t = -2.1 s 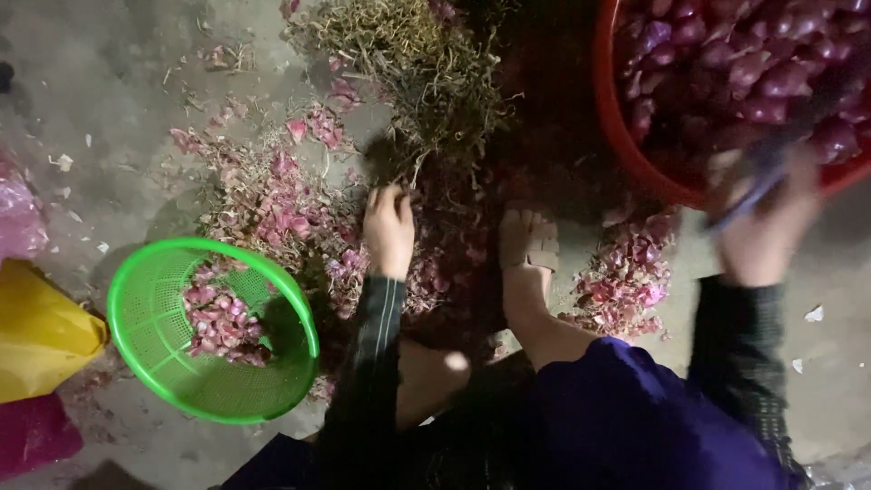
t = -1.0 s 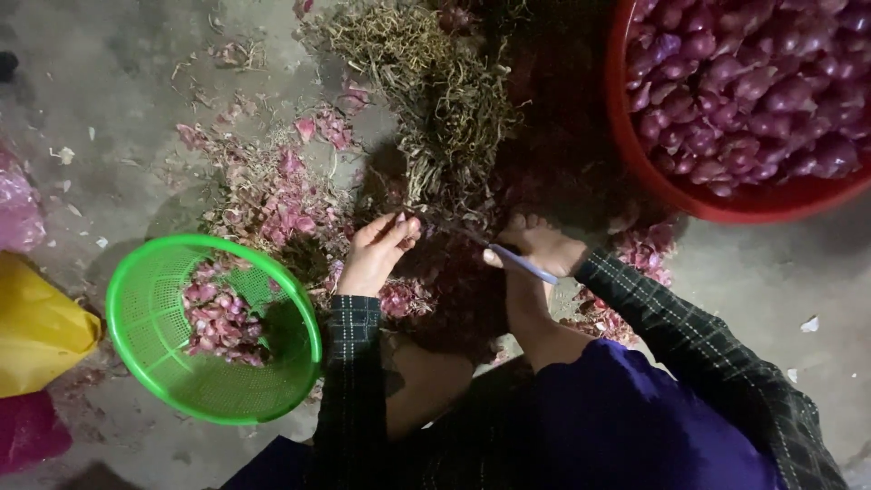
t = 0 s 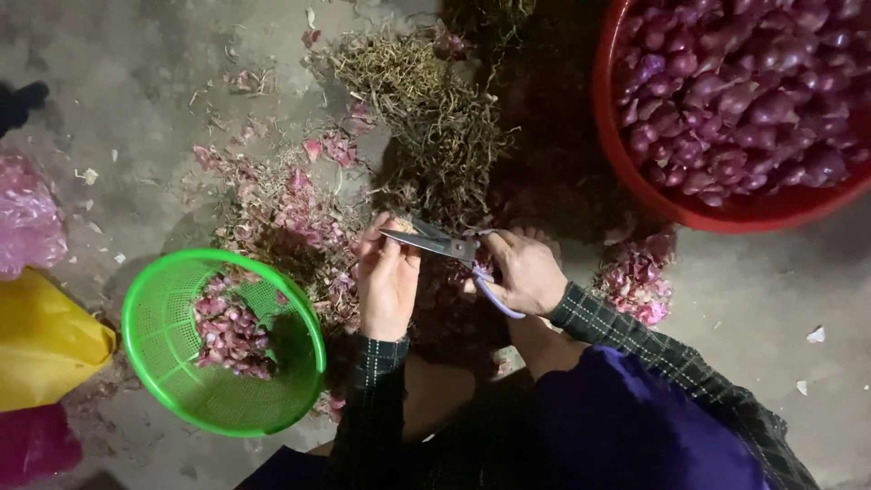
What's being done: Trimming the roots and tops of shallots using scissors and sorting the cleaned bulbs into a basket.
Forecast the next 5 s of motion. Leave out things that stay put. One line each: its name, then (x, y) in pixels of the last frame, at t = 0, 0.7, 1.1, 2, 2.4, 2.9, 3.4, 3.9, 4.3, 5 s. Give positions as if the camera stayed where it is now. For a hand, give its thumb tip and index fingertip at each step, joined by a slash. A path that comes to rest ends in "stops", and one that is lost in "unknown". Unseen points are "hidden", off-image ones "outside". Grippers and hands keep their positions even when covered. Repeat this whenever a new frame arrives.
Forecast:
scissors with lavender handles: (463, 250) (480, 214) (492, 205) (500, 208) (503, 209) (489, 227) (510, 209) (514, 211) (510, 218) (496, 264)
pale pink shallot: (400, 229) (421, 248) (451, 255) (462, 256) (461, 258) (462, 262) (461, 256) (464, 251) (460, 263) (434, 254)
left hand: (392, 238)/(388, 218) (436, 245)/(423, 227) (444, 264)/(444, 240) (450, 266)/(456, 250) (449, 256)/(451, 254) (461, 267)/(459, 260) (449, 263)/(439, 259) (457, 264)/(456, 272) (415, 244)/(427, 241) (435, 258)/(438, 248)
right hand: (474, 286)/(485, 243) (465, 259)/(479, 258) (462, 257)/(469, 252) (459, 272)/(472, 250) (460, 276)/(468, 252) (468, 281)/(472, 258) (471, 265)/(477, 248) (468, 261)/(479, 245) (470, 272)/(480, 255) (511, 292)/(516, 244)

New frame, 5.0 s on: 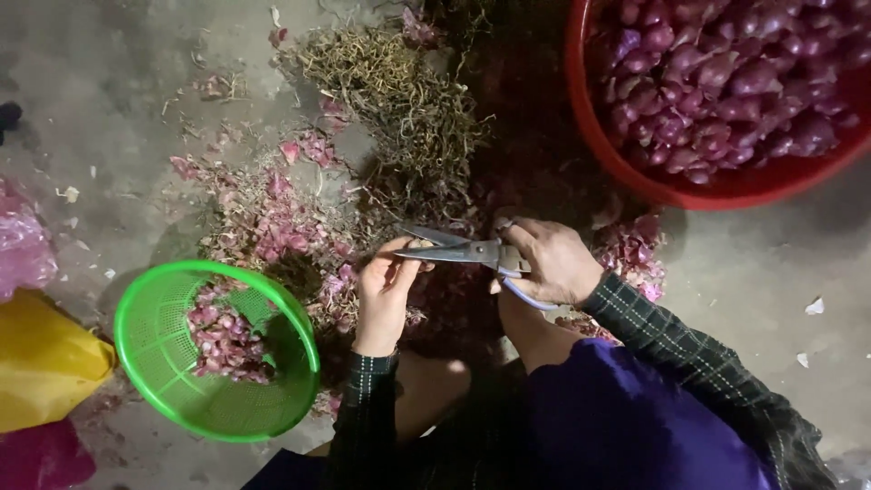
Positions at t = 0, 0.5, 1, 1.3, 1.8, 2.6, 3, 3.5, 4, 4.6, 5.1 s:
scissors with lavender handles: (483, 253) (523, 245) (534, 172) (551, 196) (516, 242) (477, 285) (505, 201) (510, 194) (485, 239) (486, 233) (463, 241)
bunch of dried shallot stalks: (401, 109) (401, 109) (406, 88) stops
pale pink shallot: (416, 249) (539, 212) hidden hidden hidden hidden hidden hidden hidden hidden hidden
small purple shallot: hidden hidden hidden hidden hidden hidden hidden (415, 180) (406, 219) (396, 214) (387, 227)
left hand: (417, 254)/(421, 243) (478, 243)/(474, 223) (407, 243)/(401, 214) (395, 234)/(392, 219) (418, 245)/(410, 233) (341, 299)/(338, 283) (389, 234)/(385, 217) (430, 183)/(417, 173) (417, 217)/(413, 210) (397, 218)/(391, 206) (405, 229)/(392, 218)
right hand: (500, 282)/(503, 231) (527, 258)/(536, 238) (525, 166)/(544, 172) (546, 186)/(559, 190) (521, 258)/(527, 245) (490, 302)/(500, 299) (501, 214)/(517, 211) (513, 209)/(530, 209) (487, 256)/(497, 247) (502, 266)/(506, 222) (479, 276)/(497, 242)

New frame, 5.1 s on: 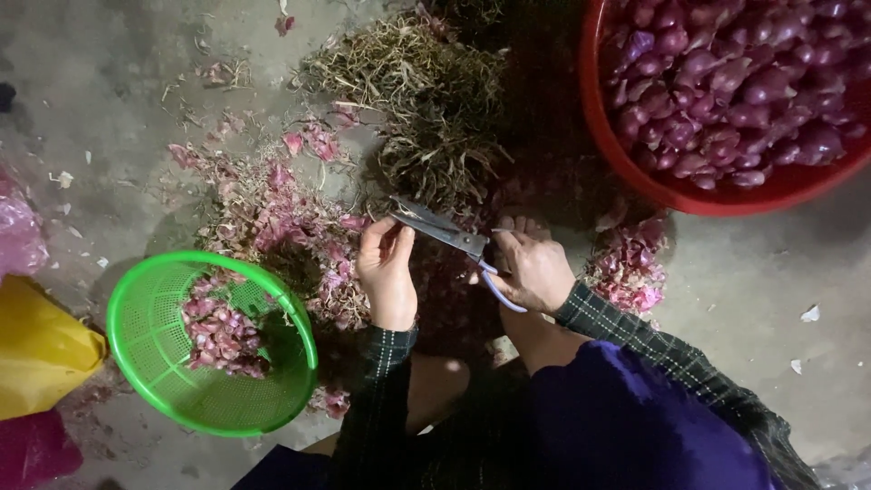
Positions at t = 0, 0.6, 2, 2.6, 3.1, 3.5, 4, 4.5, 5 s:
scissors with lavender handles: (468, 245) (499, 223) (498, 226) (522, 200) (494, 246) (491, 244) (476, 241) (492, 244) (777, 123)
small purple shallot: (396, 226) (446, 239) hidden hidden hidden hidden hidden hidden hidden
purple shallot: hidden hidden hidden (424, 194) (419, 214) (418, 219) (407, 213) (443, 234) hidden
left hand: (414, 229)/(401, 218) (442, 243)/(446, 228) (293, 301)/(283, 292) (442, 194)/(433, 182) (428, 219)/(425, 205) (432, 221)/(423, 211) (406, 222)/(401, 209) (445, 240)/(442, 225) (401, 173)/(384, 144)
right hand: (483, 280)/(502, 248) (480, 255)/(480, 236) (503, 240)/(513, 222) (516, 216)/(533, 207) (504, 262)/(518, 259) (495, 268)/(509, 234) (490, 280)/(501, 231) (492, 270)/(504, 254) (736, 138)/(739, 128)

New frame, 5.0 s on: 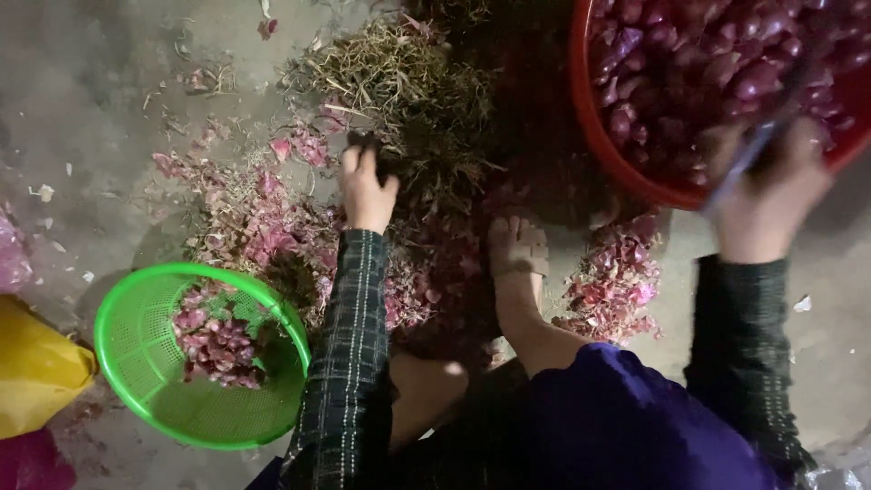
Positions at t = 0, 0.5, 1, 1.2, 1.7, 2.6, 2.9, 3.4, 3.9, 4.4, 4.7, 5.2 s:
scissors with lavender handles: (766, 125) (487, 219) (508, 204) (509, 203) (476, 223) (472, 222) (465, 219) (463, 249) (449, 246) (467, 250) (459, 253) (458, 256)
bunch of dried shallot stalks: (411, 102) (411, 102) (411, 102) (416, 99) (407, 129) (403, 137) stops
reddish purple shallot: hidden hidden hidden (388, 155) (373, 189) (379, 197) (383, 197) (383, 217) (388, 221) stops
left hand: (390, 178)/(372, 150) (409, 204)/(405, 193) (408, 149)/(385, 120) (408, 159)/(400, 148) (395, 188)/(377, 173) (397, 197)/(381, 190) (398, 197)/(383, 188) (381, 226)/(372, 209) (383, 231)/(383, 223) (385, 231)/(383, 220) (388, 235)/(386, 221) (395, 233)/(387, 213)
right hand: (726, 140)/(729, 130) (497, 239)/(508, 221) (515, 226)/(525, 208) (514, 226)/(528, 206) (471, 232)/(486, 242) (464, 232)/(490, 243) (461, 231)/(487, 237) (480, 287)/(490, 243) (456, 287)/(477, 243) (474, 288)/(490, 258) (471, 293)/(483, 249) (472, 297)/(487, 257)

